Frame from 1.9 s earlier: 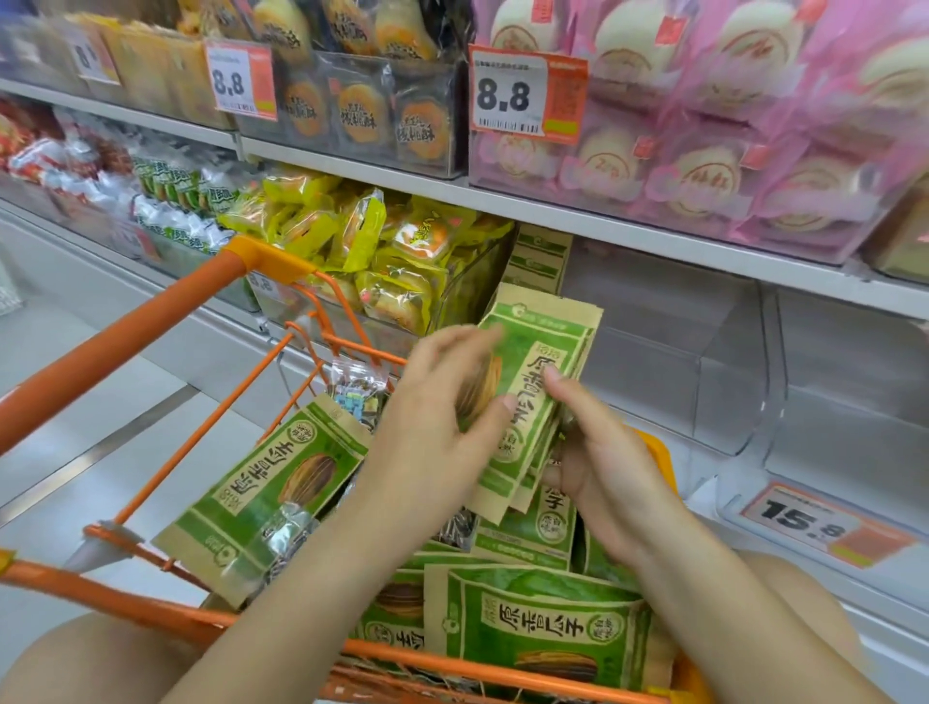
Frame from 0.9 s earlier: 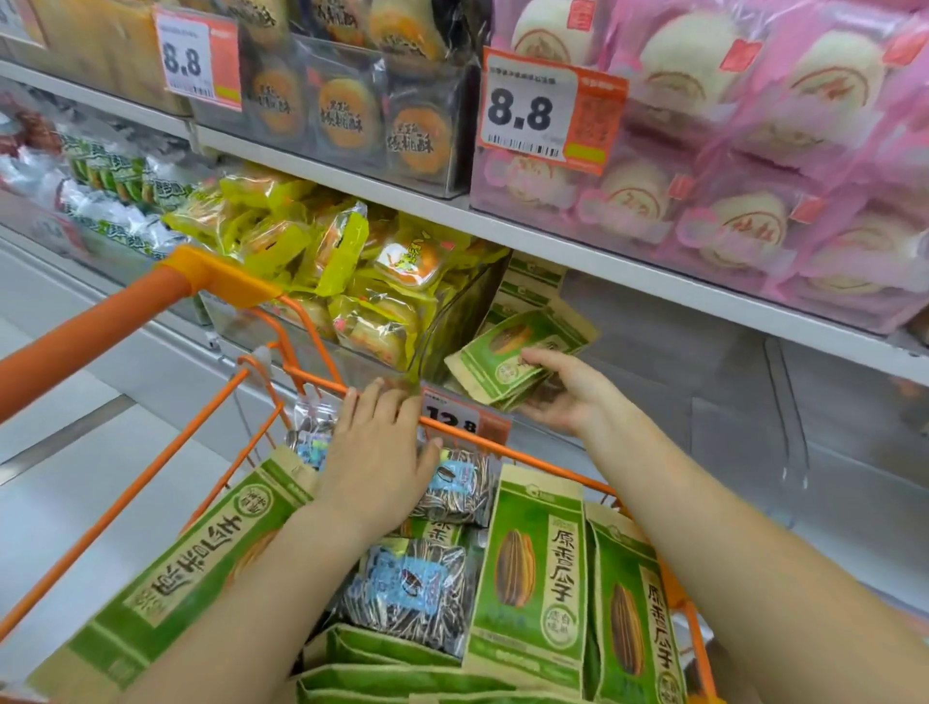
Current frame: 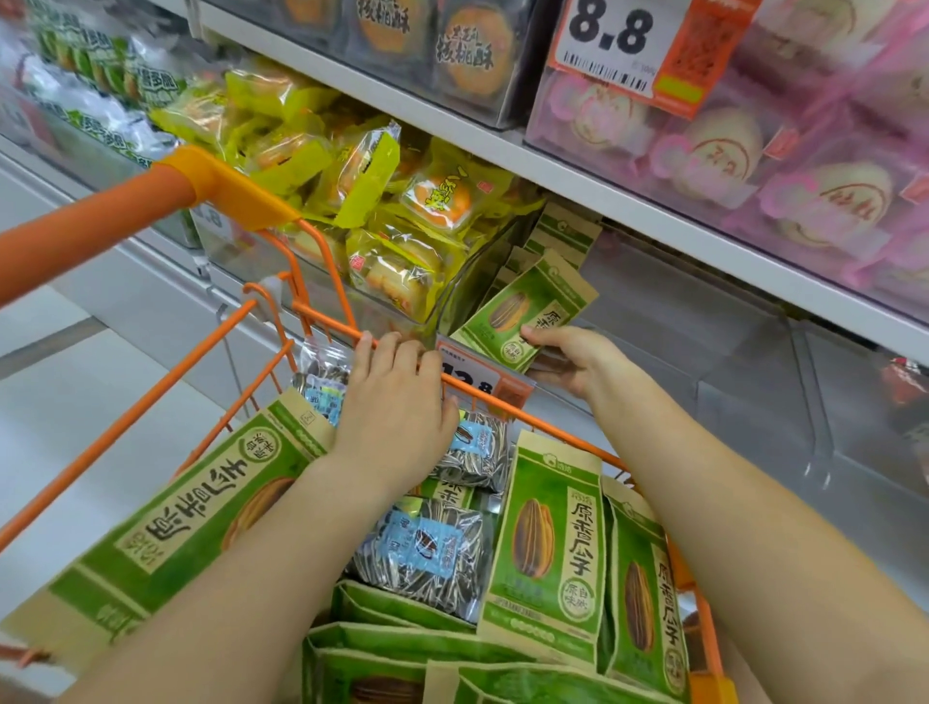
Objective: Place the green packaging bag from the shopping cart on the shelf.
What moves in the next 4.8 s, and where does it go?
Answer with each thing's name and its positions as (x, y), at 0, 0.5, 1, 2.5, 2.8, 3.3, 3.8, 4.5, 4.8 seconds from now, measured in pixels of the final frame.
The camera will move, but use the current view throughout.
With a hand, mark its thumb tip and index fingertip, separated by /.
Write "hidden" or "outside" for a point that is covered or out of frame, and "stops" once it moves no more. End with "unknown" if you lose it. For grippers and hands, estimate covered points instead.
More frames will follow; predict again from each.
stack of green sunflower seed bags: (525, 312) (517, 305) (508, 313) (510, 309) (509, 311) (510, 329) stops
green sunflower seed bag: (537, 688) (537, 688) (537, 688) (537, 688) (537, 688) (537, 688) outside (624, 508) (618, 503)
green sunflower seed bag: (377, 679) (377, 679) (377, 679) (377, 679) (377, 679) (377, 679) (377, 679) (449, 690) (455, 630)
left hand: (453, 387)/(436, 361) (452, 388)/(434, 361) (450, 391)/(433, 366) (452, 392)/(432, 366) (451, 391)/(430, 368) (454, 392)/(434, 365) (559, 454)/(543, 416) outside/(484, 625) (458, 638)/(445, 615)
right hand: (515, 338)/(524, 333) (503, 324)/(539, 308) (494, 343)/(524, 307) (506, 322)/(539, 304) (509, 323)/(551, 292) (544, 333)/(557, 316) outside/(592, 657) (720, 572)/(699, 538) (717, 554)/(686, 514)

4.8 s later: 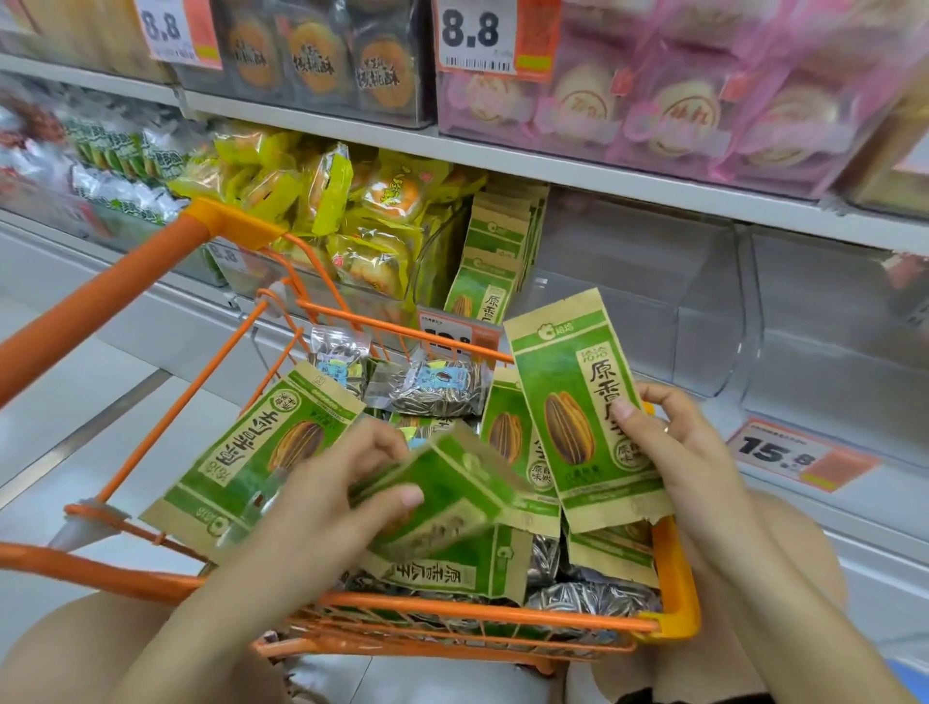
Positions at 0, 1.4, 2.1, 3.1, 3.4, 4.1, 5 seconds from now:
green sunflower seed bag: (585, 411) (551, 256) (493, 277) (493, 275) (471, 267) (474, 269) hidden
green sunflower seed bag: (436, 496) (533, 249) (480, 279) (479, 284) (456, 279) (464, 280) (464, 280)
left hand: (429, 491)/(413, 471) (421, 343)/(396, 322) (420, 355)/(398, 317) (420, 358)/(398, 315) (421, 359)/(398, 315) (417, 354)/(396, 312) (538, 394)/(516, 343)
right hand: (618, 406)/(607, 390) (520, 266)/(551, 254) (467, 302)/(500, 296) (463, 314)/(513, 294) (442, 292)/(491, 292) (544, 298)/(561, 261) (584, 485)/(585, 401)

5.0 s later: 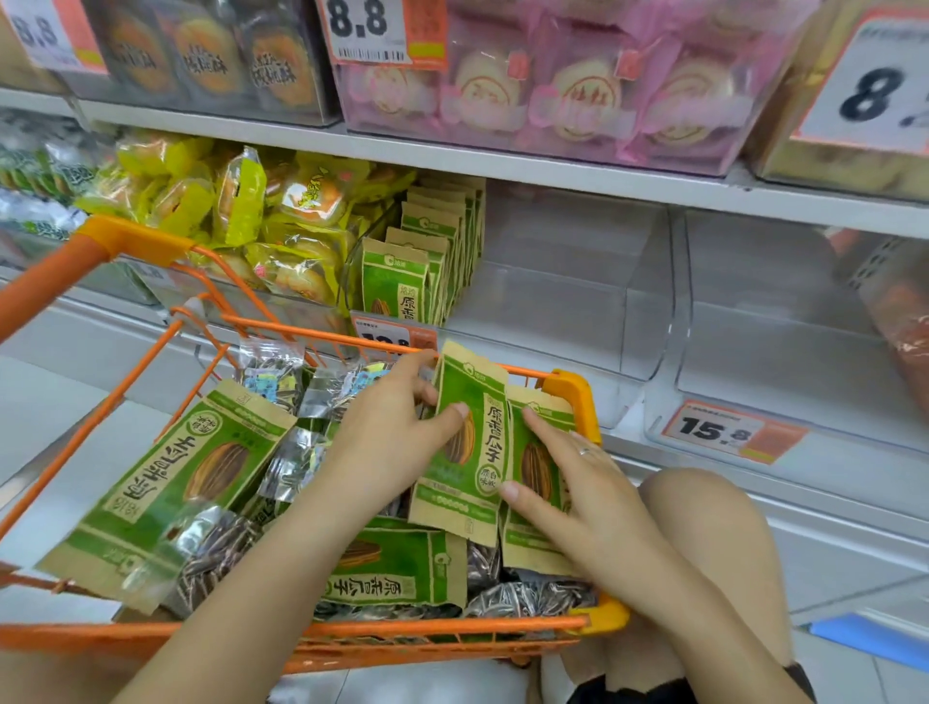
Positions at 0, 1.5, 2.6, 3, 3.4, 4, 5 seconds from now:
green sunflower seed bag: (464, 443) (514, 404) (545, 279) (527, 250) (528, 238) (511, 230) hidden
green sunflower seed bag: (389, 566) (321, 412) (550, 262) (522, 248) (522, 240) (507, 236) (471, 261)
left hand: (466, 394)/(444, 343) (284, 429)/(255, 446) (439, 336)/(413, 323) (432, 352)/(409, 327) (436, 350)/(416, 325) (436, 349)/(418, 323) (381, 357)/(384, 342)
right hand: (506, 487)/(517, 397) (518, 410)/(516, 385) (541, 264)/(535, 269) (499, 264)/(525, 264) (517, 257)/(537, 244) (515, 248)/(541, 238) (442, 421)/(438, 399)

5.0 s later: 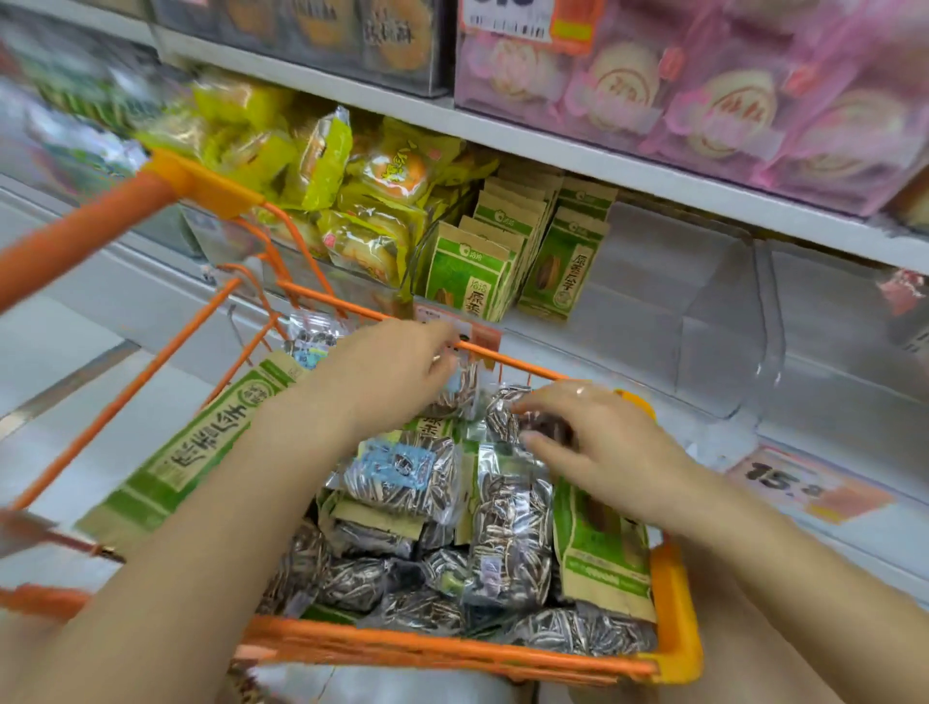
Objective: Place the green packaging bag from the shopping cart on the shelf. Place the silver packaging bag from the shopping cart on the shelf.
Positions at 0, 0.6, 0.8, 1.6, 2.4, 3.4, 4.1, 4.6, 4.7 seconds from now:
silver seed bag with blue label: (399, 476) (418, 498) (419, 489) (330, 353) (469, 455) (417, 465) (441, 370) (882, 404) outside
silver seed bag with blue label: (511, 530) (502, 507) (492, 510) (513, 440) (555, 431) (476, 408) (565, 378) (770, 400) (845, 423)
left hand: (456, 353)/(455, 337) (442, 556)/(440, 412) (458, 532)/(440, 411) (315, 313)/(342, 293) (469, 422)/(437, 368) (434, 390)/(449, 395) (433, 340)/(439, 331) (774, 378)/(795, 375) (835, 379)/(869, 396)
right hand: (518, 431)/(506, 405) (473, 567)/(481, 422) (448, 581)/(462, 425) (507, 438)/(522, 402) (536, 428)/(513, 407) (522, 438)/(509, 375) (571, 392)/(554, 368) (761, 444)/(744, 371) (862, 452)/(818, 385)

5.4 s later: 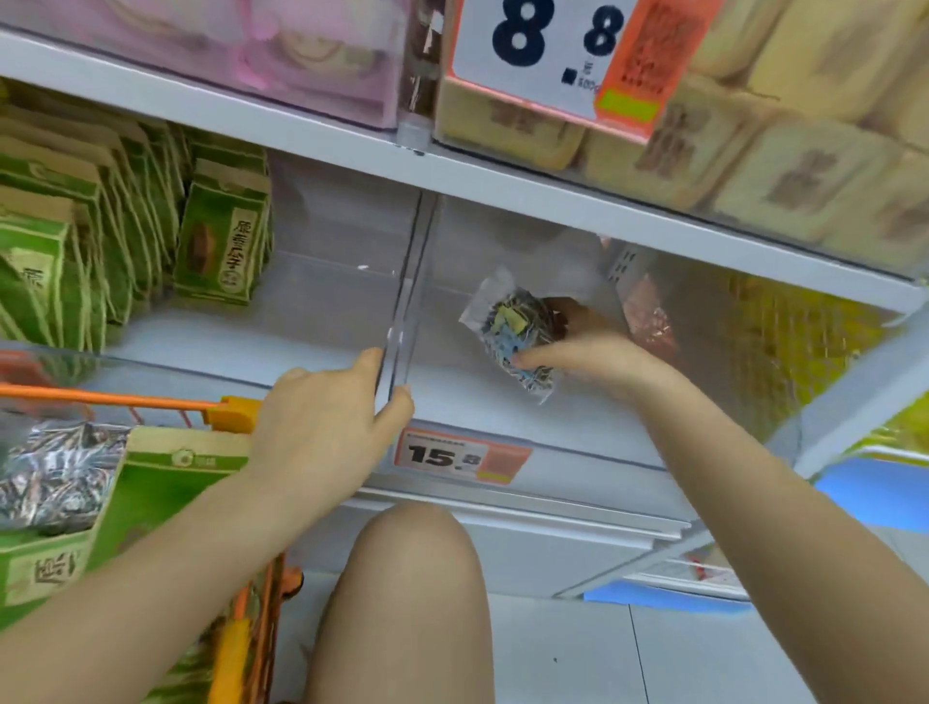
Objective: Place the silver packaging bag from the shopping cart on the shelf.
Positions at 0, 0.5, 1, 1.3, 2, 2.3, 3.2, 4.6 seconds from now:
silver seed bag with blue label: (514, 334) (474, 298) (470, 296) stops
silver seed bag with blue label: (520, 334) (481, 296) (477, 292) (480, 293) hidden hidden hidden hidden
left hand: (402, 373)/(376, 378) (401, 389)/(399, 397) (407, 380)/(391, 373) (425, 373)/(406, 346) outside outside outside outside
right hand: (507, 363)/(521, 320) (480, 323)/(497, 265) (470, 319)/(511, 286) (493, 317)/(545, 288) (46, 592)/(54, 518) outside outside outside

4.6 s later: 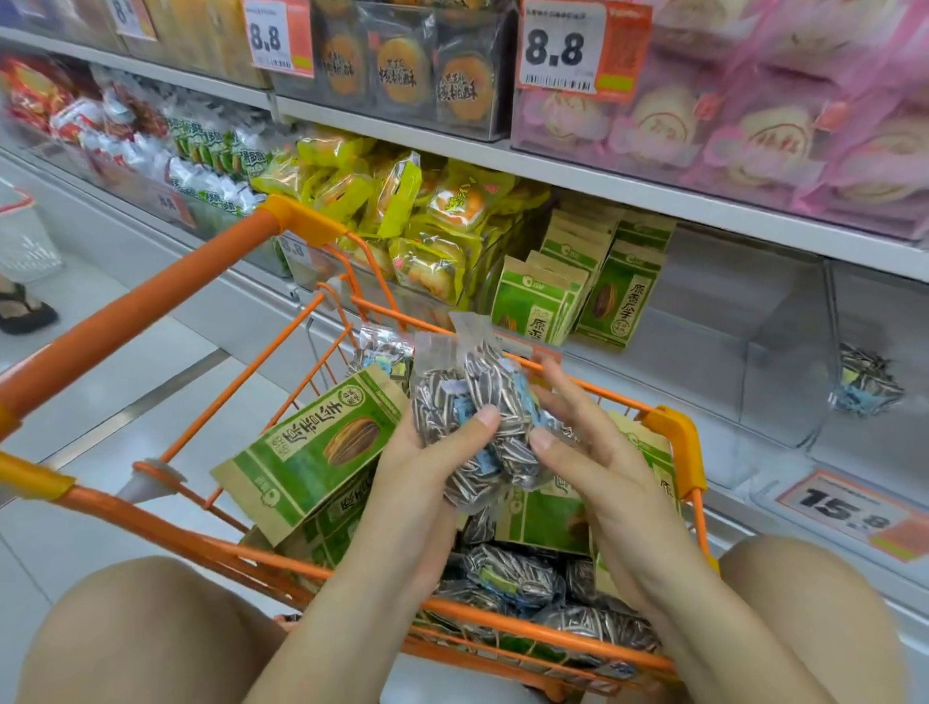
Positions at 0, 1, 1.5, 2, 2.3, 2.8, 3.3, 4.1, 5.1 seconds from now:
silver seed bag with blue label: (504, 399) (580, 404) outside (844, 409) (837, 421) (836, 419) (854, 430) stops
silver seed bag with blue label: (447, 428) (576, 410) outside (860, 395) (856, 401) (855, 399) (871, 399) stops
green sunflower seed bag: (315, 450) (315, 450) (315, 450) (315, 450) (315, 450) (315, 450) (315, 450) (351, 424) (603, 404)
left hand: (511, 416)/(495, 371) (588, 363)/(548, 326) (790, 407)/(728, 349) (750, 424)/(700, 402) (746, 424)/(699, 405) (742, 424)/(698, 410) (752, 422)/(716, 365) (369, 473)/(318, 369) (499, 465)/(455, 387)
right hand: (508, 444)/(528, 359) (590, 426)/(605, 380) outside (845, 440)/(872, 372) (839, 432)/outside (831, 446)/(874, 410) (900, 388)/(907, 372) (501, 474)/(484, 461) (581, 443)/(590, 401)

